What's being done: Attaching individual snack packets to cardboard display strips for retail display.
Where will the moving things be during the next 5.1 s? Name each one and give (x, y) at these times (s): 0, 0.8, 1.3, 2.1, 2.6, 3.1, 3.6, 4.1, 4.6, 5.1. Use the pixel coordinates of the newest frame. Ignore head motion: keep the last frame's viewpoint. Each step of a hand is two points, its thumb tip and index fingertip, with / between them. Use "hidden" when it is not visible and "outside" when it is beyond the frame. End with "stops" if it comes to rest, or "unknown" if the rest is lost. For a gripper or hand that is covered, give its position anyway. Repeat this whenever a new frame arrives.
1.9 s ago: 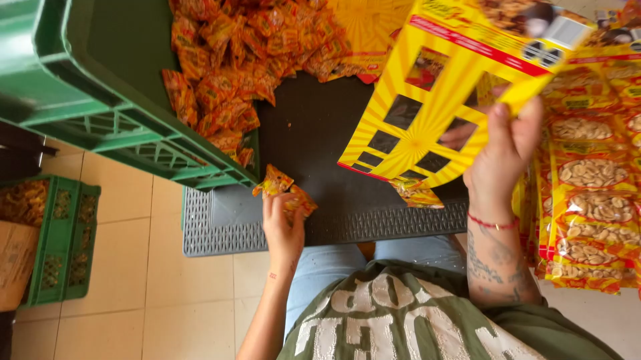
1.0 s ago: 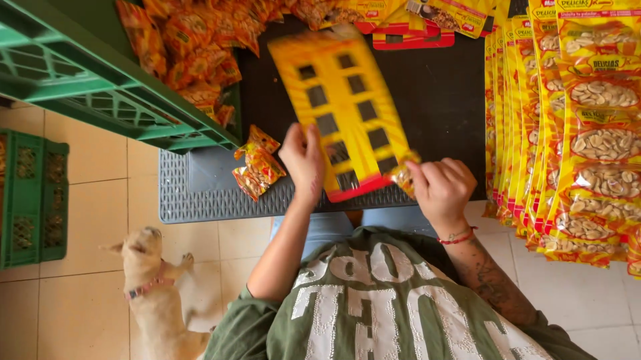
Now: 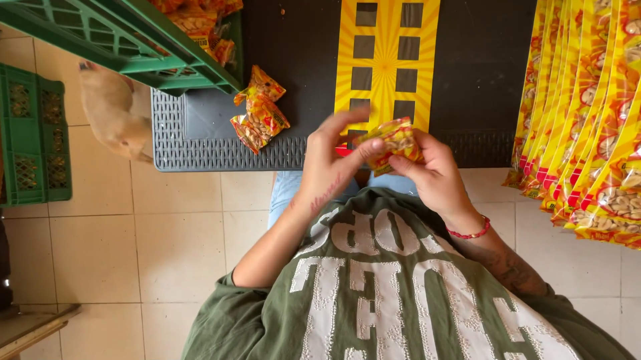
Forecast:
orange peanut packet: (389, 143) (352, 141) (368, 140) hidden hidden (375, 162) stops
orange peanut packet: (260, 124) (260, 124) (271, 131) (383, 134) (380, 138) (382, 156) (362, 101) (379, 129) stops
orange peanut packet: (262, 85) (262, 85) (262, 85) (262, 85) (262, 85) (262, 85) (262, 85) (316, 134) (375, 110) (374, 141)
left hand: (387, 142)/(371, 111) (340, 116)/(336, 112) (264, 137)/(265, 110) (375, 159)/(363, 129) (378, 151)/(379, 143) (369, 150)/(370, 145) (345, 77)/(345, 67) (313, 116)/(307, 116) (362, 130)/(350, 129) (368, 117)/(360, 113)
right hand: (383, 158)/(385, 141) (368, 123)/(370, 120) (343, 169)/(343, 131) (395, 101)/(396, 98) (409, 122)/(418, 119) (380, 164)/(385, 140) (382, 80)/(384, 59) (320, 135)/(323, 104) (403, 85)/(402, 89) (373, 110)/(376, 104)

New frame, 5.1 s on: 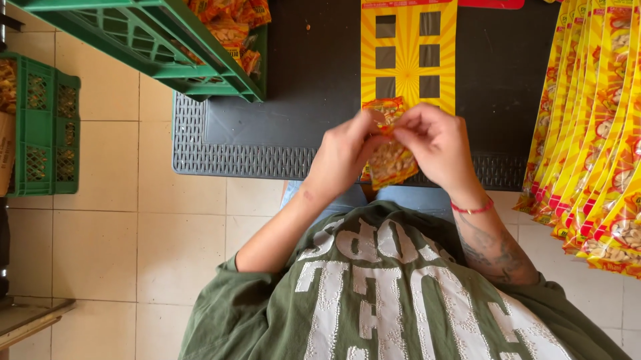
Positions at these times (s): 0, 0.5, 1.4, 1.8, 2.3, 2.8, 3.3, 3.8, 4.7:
orange peanut packet: (391, 160) (378, 93) hidden hidden (399, 110) stops
orange peanut packet: hidden hidden (406, 91) (406, 105) (401, 78) (403, 75) hidden hidden (400, 80)
orange peanut packet: hidden hidden hidden hidden hidden hidden (401, 49) (411, 60) (400, 36)
left hand: (386, 137)/(379, 133) (342, 35)/(340, 4) (405, 110)/(367, 89) (397, 107)/(393, 119) (397, 58)/(395, 36) outside (390, 18)/(386, 14) (393, 41)/(397, 39) outside
right hand: (390, 130)/(394, 125) (360, 115)/(361, 97) (426, 82)/(428, 73) (438, 104)/(450, 84) (416, 54)/(424, 40) (384, 96)/(387, 71) (408, 56)/(419, 49) (426, 84)/(441, 62) (393, 31)/(404, 13)

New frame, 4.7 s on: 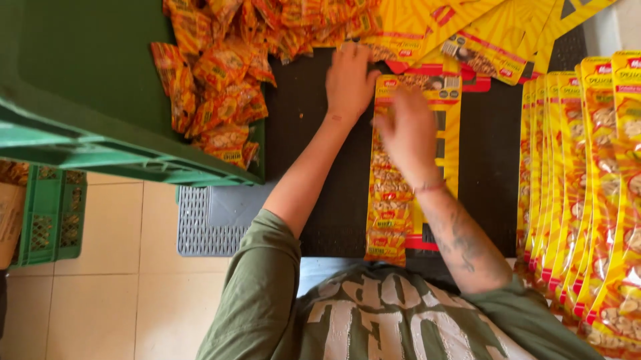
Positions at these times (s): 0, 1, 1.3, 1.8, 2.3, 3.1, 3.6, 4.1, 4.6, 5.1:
orange peanut packet: hidden outside (392, 75) (435, 238) (430, 238) (439, 244) (445, 258) stops
orange peanut packet: hidden hidden hidden hidden hidden hidden (393, 156) (431, 228) (430, 234) (435, 203)
left hand: (378, 72)/(368, 64) outside (387, 37)/(389, 73) (423, 260)/(414, 230) (421, 286)/(417, 259) (236, 99)/(214, 68) (380, 162)/(390, 161) (423, 239)/(397, 206) (424, 211)/(430, 186) (351, 178)/(340, 145)
right hand: (378, 114)/(386, 101) (402, 160)/(404, 148) (400, 162)/(446, 122) (442, 228)/(445, 219) (432, 212)/(433, 211) (448, 239)/(447, 240) (476, 248)/(446, 225) (453, 224)/(454, 221) (440, 213)/(448, 206) (417, 224)/(410, 206)

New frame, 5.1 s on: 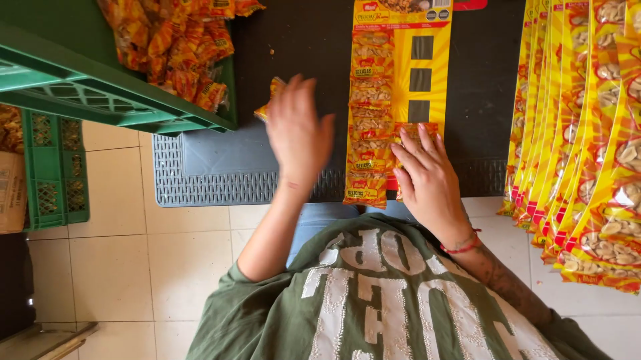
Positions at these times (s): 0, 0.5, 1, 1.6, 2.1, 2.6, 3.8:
orange peanut packet: (417, 142) hidden hidden (413, 165) stops
orange peanut packet: (270, 102) (382, 161) (417, 174) (415, 124) (418, 126) hidden (409, 133)
orange peanut packet: hidden hidden hidden hidden hidden (393, 119) (408, 96)
left hand: (331, 121)/(313, 82) (384, 183)/(364, 145) (426, 178)/(423, 151) (367, 34)/(366, 14) outside (403, 112)/(389, 99) outside
right hand: (397, 166)/(391, 147) (398, 150)/(401, 146) (424, 162)/(430, 157) (398, 131)/(400, 121) (401, 133)/(404, 118) (400, 115)/(411, 98) (400, 85)/(400, 93)

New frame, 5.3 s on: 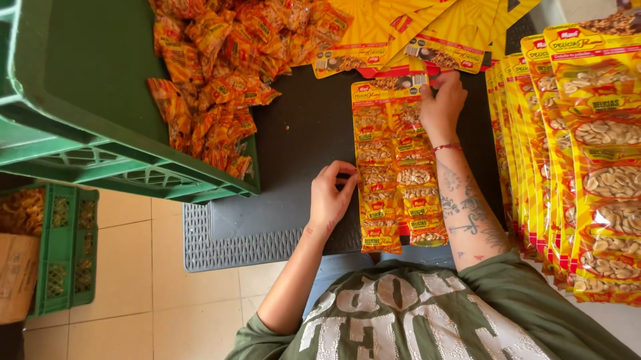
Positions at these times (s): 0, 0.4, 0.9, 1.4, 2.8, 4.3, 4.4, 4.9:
yellow cardboard display strip: (397, 158) (389, 161) (427, 193) outside (610, 136) stops
yellow cardboard display strip: hidden hidden hidden hidden (362, 5) (303, 126) (317, 143) (398, 176)
orange peanut packet: (381, 238) (383, 246) (387, 265) (596, 268) (602, 271) stops
orange peanut packet: (379, 208) (377, 213) (389, 242) (602, 228) (619, 238) stops
orange peanut packet: (377, 178) (372, 185) (389, 211) (611, 180) stops
orange peanut packet: (374, 151) (366, 157) (392, 179) (615, 130) (607, 130) stops
orange peanut packet: (371, 121) (359, 128) (396, 151) (617, 74) (600, 85) stops
orange peanut packet: (428, 231) (431, 234) (431, 289) outside outside hidden hidden hidden
orange peanut packet: (422, 203) (422, 207) (442, 262) outside outside hidden hidden hidden
orange peanut packet: (417, 176) (412, 180) (453, 232) outside outside hidden hidden hidden
orange peanut packet: (414, 148) (405, 153) (463, 204) outside outside hidden hidden hidden
orange peanut packet: (407, 117) (397, 121) (468, 174) outside outside hidden hidden hidden
left hand: (356, 175)/(355, 169) (353, 169)/(337, 154) (375, 228)/(367, 167) (557, 332)/(584, 304) (394, 50)/(366, 17) (227, 106)/(230, 87) (227, 145)/(255, 100) (412, 189)/(366, 131)
right hand: (424, 86)/(439, 81) (381, 145)/(390, 121) (462, 240)/(496, 217) outside outside (348, 108)/(344, 90) (369, 124)/(369, 98) (418, 158)/(412, 159)

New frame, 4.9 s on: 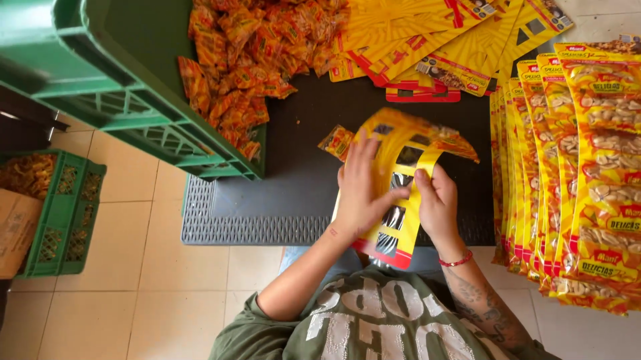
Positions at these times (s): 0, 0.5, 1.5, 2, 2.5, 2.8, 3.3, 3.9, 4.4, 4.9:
yellow cardboard display strip: (401, 185) (389, 183) (363, 169) (397, 183) (397, 183) (397, 183) (389, 181) (375, 156) (379, 145) (379, 145)
orange peanut packet: hidden (422, 141) (440, 141) (378, 195) (394, 222) (350, 258) (355, 241) (355, 227) (357, 210) (357, 210)
orange peanut packet: (338, 142) (333, 142) (292, 135) (292, 135) (292, 135) (292, 135) (292, 135) (292, 135) (301, 133) (389, 187)
left hand: (413, 193)/(375, 136) (350, 159)/(350, 135) (390, 226)/(378, 186) (372, 172)/(390, 166) (395, 229)/(379, 213) (350, 231)/(346, 231) (346, 221)/(338, 221) (343, 208)/(335, 214) (296, 145)/(302, 131) (357, 242)/(366, 240)
right hand: (422, 169)/(416, 169) (419, 147)/(426, 134) (468, 127)/(456, 134) (379, 200)/(371, 177) (417, 197)/(440, 186) (373, 241)/(384, 228) (405, 213)/(431, 193) (417, 228)/(428, 217) (406, 211)/(408, 211) (397, 170)/(397, 171)

